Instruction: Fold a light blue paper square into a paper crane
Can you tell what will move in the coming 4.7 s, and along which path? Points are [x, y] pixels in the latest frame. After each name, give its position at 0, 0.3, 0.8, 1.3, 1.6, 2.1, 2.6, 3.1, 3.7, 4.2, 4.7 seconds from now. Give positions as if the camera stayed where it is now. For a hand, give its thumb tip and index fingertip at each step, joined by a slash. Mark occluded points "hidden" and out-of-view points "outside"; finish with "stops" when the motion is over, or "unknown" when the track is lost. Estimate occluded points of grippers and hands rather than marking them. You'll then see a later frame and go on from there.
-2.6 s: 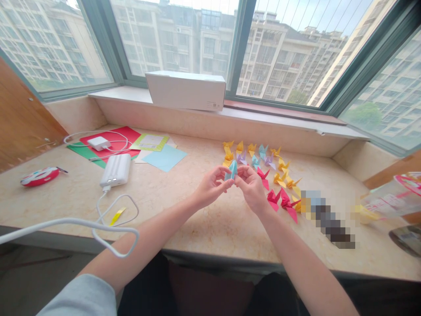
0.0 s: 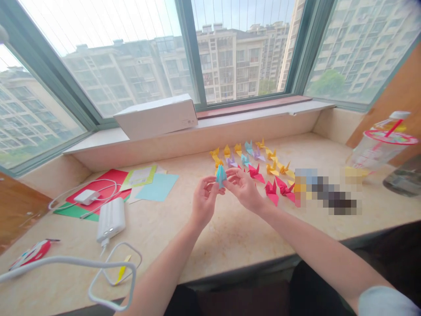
light blue paper crane: [221, 176] [220, 178] [221, 179] [221, 182] [220, 180] [221, 180] [218, 182] [222, 185] [223, 183] stops
left hand: [219, 184]/[217, 180] [219, 185]/[217, 177] [220, 185]/[222, 182] [222, 187]/[221, 185] [220, 184]/[216, 183] [221, 186]/[217, 179] [218, 185]/[217, 179] [218, 186]/[219, 182] [225, 193]/[224, 189] [220, 188]/[219, 191] [223, 187]/[214, 189]
right hand: [224, 183]/[225, 175] [224, 183]/[224, 179] [226, 184]/[223, 183] [226, 184]/[223, 180] [224, 183]/[225, 178] [223, 184]/[222, 176] [226, 184]/[220, 183] [226, 183]/[223, 182] [228, 183]/[227, 183] [225, 184]/[224, 185] [223, 184]/[227, 179]

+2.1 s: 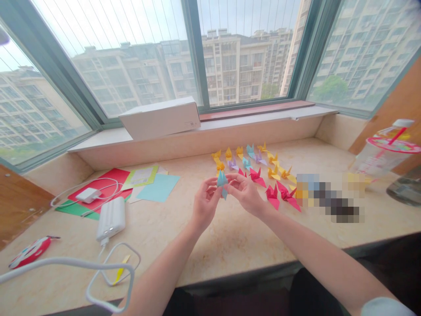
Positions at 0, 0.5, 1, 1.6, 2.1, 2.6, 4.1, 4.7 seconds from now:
left hand: [223, 188]/[219, 181] [219, 187]/[219, 182] [219, 188]/[220, 184] [226, 196]/[225, 191] [221, 190]/[220, 193] [224, 189]/[215, 191] [220, 186]/[217, 180] [220, 186]/[215, 182]
right hand: [225, 186]/[223, 179] [227, 186]/[221, 185] [227, 186]/[225, 185] [229, 185]/[228, 186] [227, 187]/[225, 187] [225, 186]/[228, 182] [224, 186]/[221, 184] [224, 188]/[221, 180]

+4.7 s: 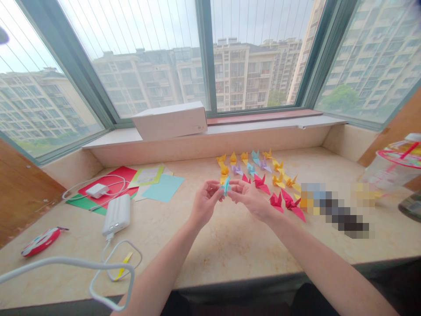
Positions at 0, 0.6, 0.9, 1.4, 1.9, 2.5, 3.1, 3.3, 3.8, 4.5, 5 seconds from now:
left hand: [224, 189]/[219, 185] [220, 188]/[216, 185] [220, 188]/[215, 186] [227, 193]/[224, 185] [229, 194]/[226, 190] [221, 191]/[226, 194] [228, 192]/[226, 201] [228, 192]/[228, 200] [228, 192]/[230, 196] stops
right hand: [228, 192]/[226, 184] [240, 181]/[238, 175] [241, 179]/[240, 173] [232, 188]/[231, 183] [227, 194]/[227, 188] [223, 198]/[218, 194] [228, 191]/[225, 187] [229, 189]/[227, 187] [236, 181]/[233, 176] [233, 185]/[231, 182] [232, 191]/[232, 188]

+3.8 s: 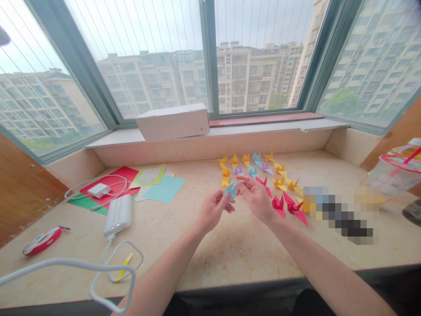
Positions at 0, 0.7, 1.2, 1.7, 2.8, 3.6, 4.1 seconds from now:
light blue paper crane: [231, 190] [227, 191] [227, 192] [220, 190] [221, 194] stops
right hand: [238, 183]/[235, 178] [236, 187]/[233, 184] [234, 193]/[234, 190] [233, 196]/[229, 194] [231, 193]/[231, 192] [230, 194]/[228, 197] [232, 194]/[229, 197]

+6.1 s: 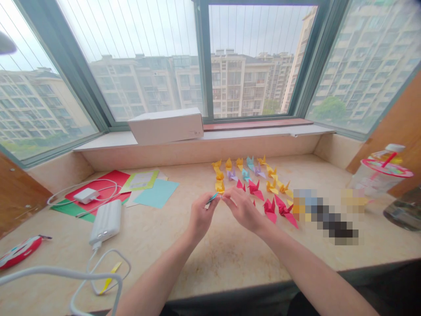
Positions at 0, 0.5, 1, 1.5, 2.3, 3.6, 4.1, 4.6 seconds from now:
light blue paper crane: [213, 198] [213, 199] [212, 199] [214, 192] [221, 195] [218, 192] [217, 192] [221, 192]
left hand: [220, 198]/[221, 200] [220, 198]/[221, 201] [219, 198]/[221, 201] [219, 195]/[220, 198] [224, 199]/[226, 202] [221, 198]/[219, 189] [221, 198]/[221, 190] [215, 193]/[216, 187]
right hand: [225, 199]/[223, 203] [223, 200]/[223, 203] [222, 200]/[222, 204] [228, 193]/[225, 189] [227, 191]/[224, 194] [224, 194]/[224, 188] [223, 194]/[220, 187] [229, 189]/[224, 187]

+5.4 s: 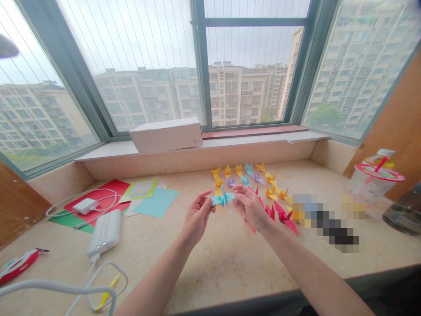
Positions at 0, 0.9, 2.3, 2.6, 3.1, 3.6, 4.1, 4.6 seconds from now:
light blue paper crane: [223, 198] [226, 199] [219, 205] [218, 206] [221, 205] [220, 197] [228, 204] [230, 205]
left hand: [212, 199]/[212, 193] [204, 196]/[212, 192] [215, 200]/[211, 197] [210, 198]/[213, 201] [213, 199]/[212, 204] [220, 203]/[223, 212] [229, 214]/[230, 222] [230, 219]/[234, 222]
right hand: [234, 194]/[234, 191] [234, 197]/[235, 194] [224, 202]/[223, 201] [224, 203]/[225, 203] [226, 200]/[226, 201] [227, 201]/[228, 202] [232, 192]/[233, 201] [234, 191]/[233, 198]

